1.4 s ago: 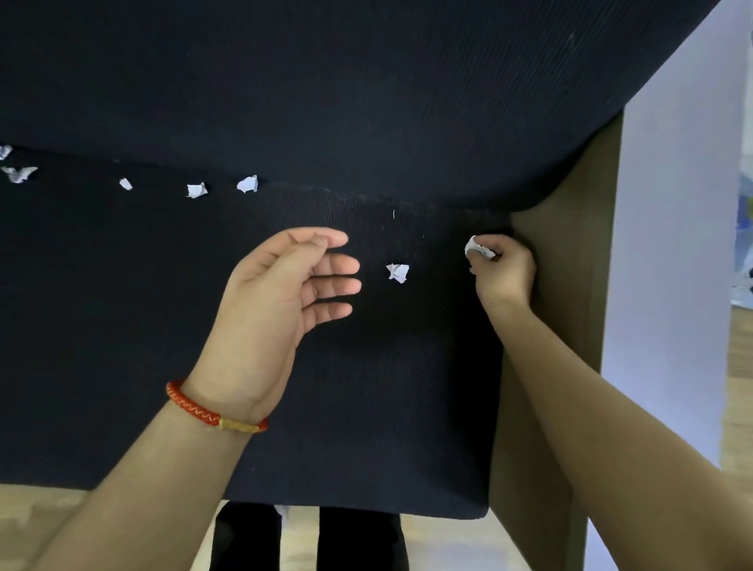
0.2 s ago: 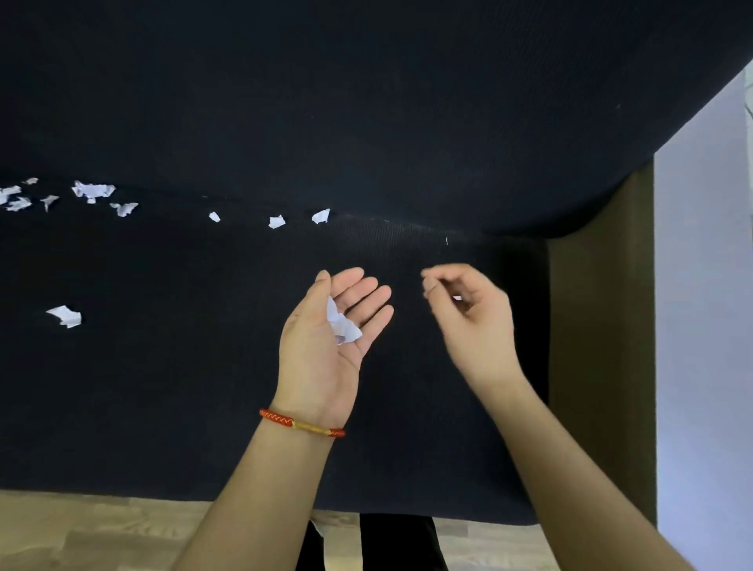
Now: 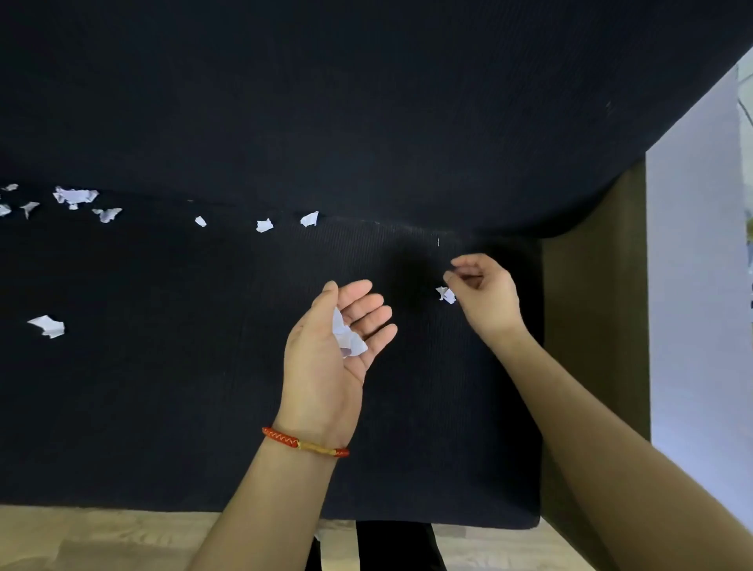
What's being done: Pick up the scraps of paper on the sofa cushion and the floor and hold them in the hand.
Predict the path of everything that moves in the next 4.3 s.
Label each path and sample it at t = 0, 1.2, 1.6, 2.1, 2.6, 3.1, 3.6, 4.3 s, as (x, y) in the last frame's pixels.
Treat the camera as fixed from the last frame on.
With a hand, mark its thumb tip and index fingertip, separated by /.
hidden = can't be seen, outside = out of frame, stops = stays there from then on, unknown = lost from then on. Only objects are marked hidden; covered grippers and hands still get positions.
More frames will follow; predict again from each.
bunch of white paper scraps: (347, 337) (286, 371) (226, 386) (202, 392) (110, 376) (97, 385) (85, 401) (84, 378)
crumpled white paper scrap: (446, 294) (332, 311) (227, 383) hidden hidden hidden hidden hidden
white paper scrap: (309, 219) (309, 219) (309, 219) (309, 219) (309, 219) (303, 217) (297, 216) (259, 227)
left hand: (331, 287)/(375, 290) (281, 323)/(301, 329) (221, 348)/(243, 354) (192, 344)/(222, 348) (92, 330)/(123, 323) (71, 348)/(110, 331) (59, 365)/(92, 351) (63, 349)/(92, 332)
right hand: (446, 276)/(452, 265) (336, 320)/(329, 311) (227, 399)/(218, 372) (216, 382)/(198, 353) (313, 232)/(294, 217) (332, 236)/(298, 211) (299, 209)/(296, 216) (254, 223)/(258, 228)

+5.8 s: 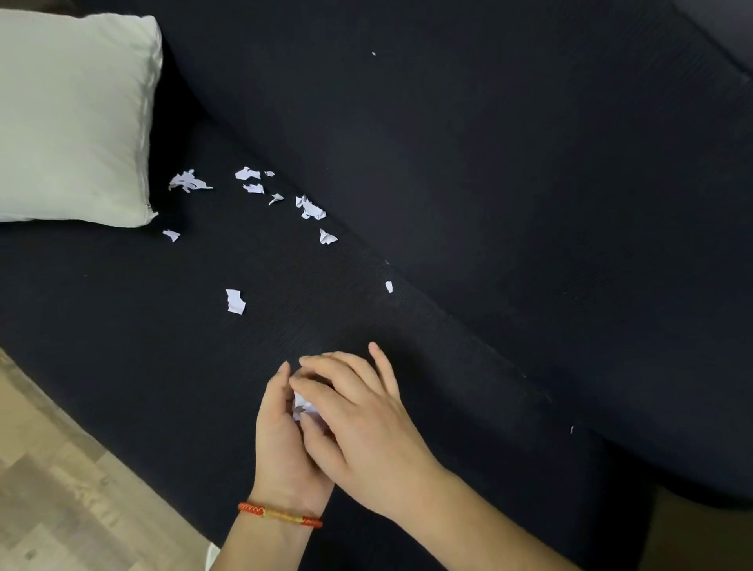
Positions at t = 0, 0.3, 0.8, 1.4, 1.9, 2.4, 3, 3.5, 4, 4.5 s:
bunch of white paper scraps: (304, 405) (300, 389) (242, 403) (196, 397) (135, 438) (93, 466) (79, 384) (167, 536) outside outside
flat white paper scrap: (235, 301) (235, 301) (235, 301) (235, 301) (235, 301) (222, 317) (120, 340) (183, 497) hidden hidden
left hand: (294, 362)/(330, 366) (288, 350)/(309, 353) (228, 365)/(250, 371) (176, 360)/(200, 355) (115, 400)/(134, 392) (75, 427)/(91, 418) (75, 333)/(92, 334) (169, 465)/(214, 485) outside outside
right hand: (309, 412)/(294, 381) (364, 338)/(345, 321) (393, 282)/(389, 269) (387, 281)/(378, 277) (227, 295)/(240, 275) (225, 315)/(225, 315) (124, 338)/(104, 331) (180, 511)/(189, 487) outside outside

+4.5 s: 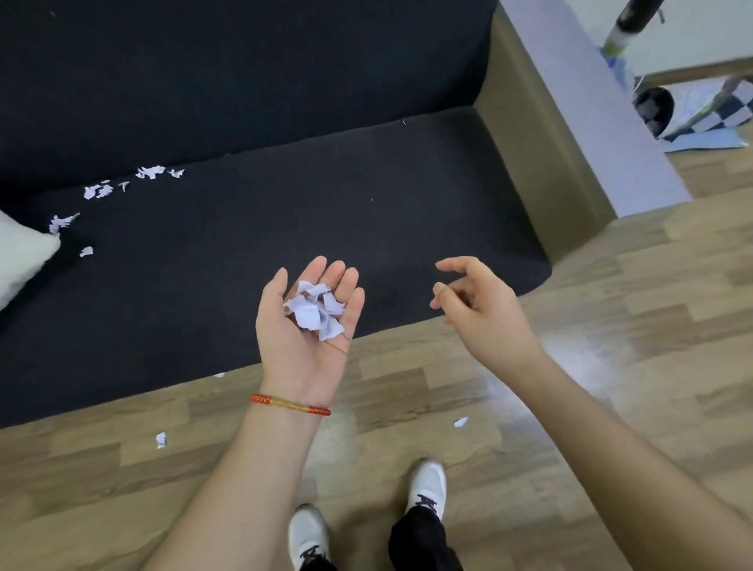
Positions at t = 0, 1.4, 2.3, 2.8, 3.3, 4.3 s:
bunch of white paper scraps: (315, 310) (353, 336) (242, 368) (188, 403) (197, 411) (183, 409)
white paper scrap: hidden (307, 383) (307, 383) (303, 395) (254, 394) hidden
left hand: (293, 271)/(332, 264) (354, 315)/(367, 324) (230, 348)/(245, 350) (169, 383)/(185, 382) (176, 394)/(195, 386) (172, 395)/(179, 391)
right hand: (442, 286)/(439, 270) (459, 417)/(460, 422) (305, 381)/(306, 386) (310, 394)/(302, 395) (250, 398)/(247, 400) (183, 382)/(178, 388)

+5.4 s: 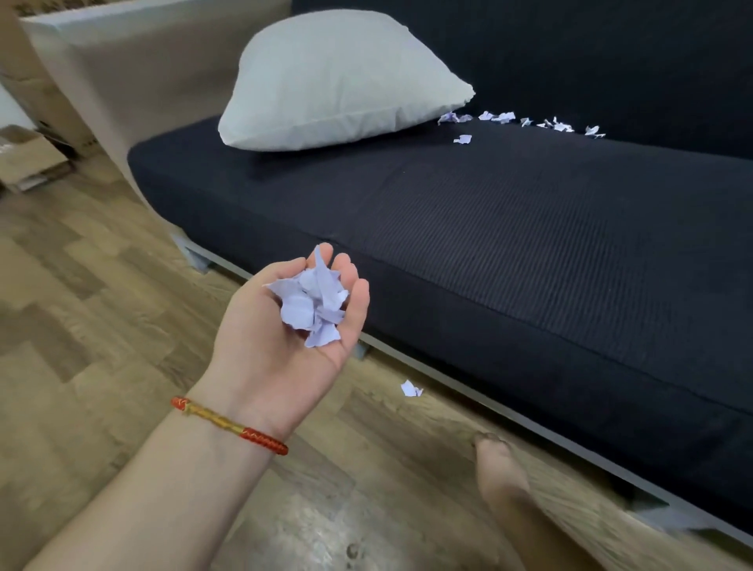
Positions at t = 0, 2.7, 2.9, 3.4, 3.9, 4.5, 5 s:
bunch of white paper scraps: (312, 300) (275, 320) (287, 317) (274, 323) (244, 340) (111, 324) (52, 393)
white paper scrap: (411, 389) hidden hidden (327, 299) hidden hidden hidden
left hand: (314, 263)/(334, 248) (271, 281)/(292, 272) (278, 279)/(301, 268) (259, 293)/(275, 279) (237, 279)/(271, 284) (87, 297)/(98, 272) (26, 360)/(47, 336)
right hand: (488, 450)/(483, 445) (397, 425)/(390, 418) (379, 426)/(369, 425) (331, 296)/(322, 285) (247, 309)/(221, 310) (241, 300)/(246, 331) (293, 412)/(288, 402)

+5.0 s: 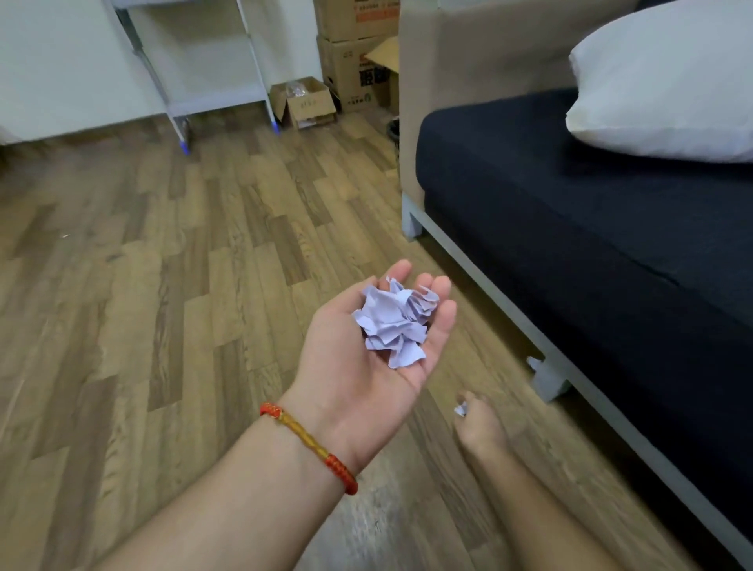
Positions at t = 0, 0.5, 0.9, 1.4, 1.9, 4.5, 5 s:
bunch of white paper scraps: (395, 321) (436, 314) (519, 322) (667, 386) outside (438, 160) (459, 169)
oblong white paper scrap: (460, 409) (457, 425) (534, 415) outside hidden hidden hidden
left hand: (386, 282)/(414, 271) (420, 274)/(457, 268) (502, 293)/(546, 282) (673, 372)/(697, 360) outside (433, 139)/(454, 137) (455, 145)/(479, 147)
right hand: (467, 417)/(461, 403) (466, 432)/(460, 435) (504, 404)/(495, 400) outside outside unknown

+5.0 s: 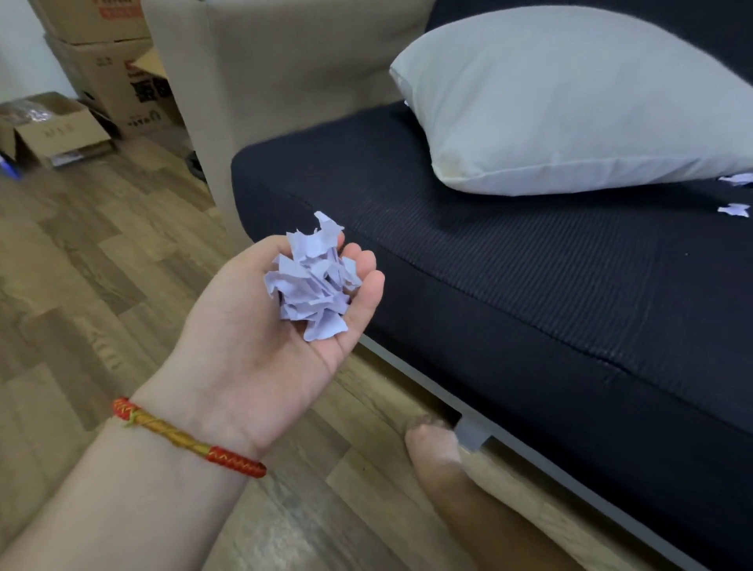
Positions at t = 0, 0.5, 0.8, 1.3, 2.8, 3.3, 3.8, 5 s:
bunch of white paper scraps: (312, 280) outside hidden hidden outside outside outside outside
left hand: (292, 235)/(337, 247) outside unknown
right hand: (426, 454)/(423, 420) (639, 565)/(637, 559) unknown

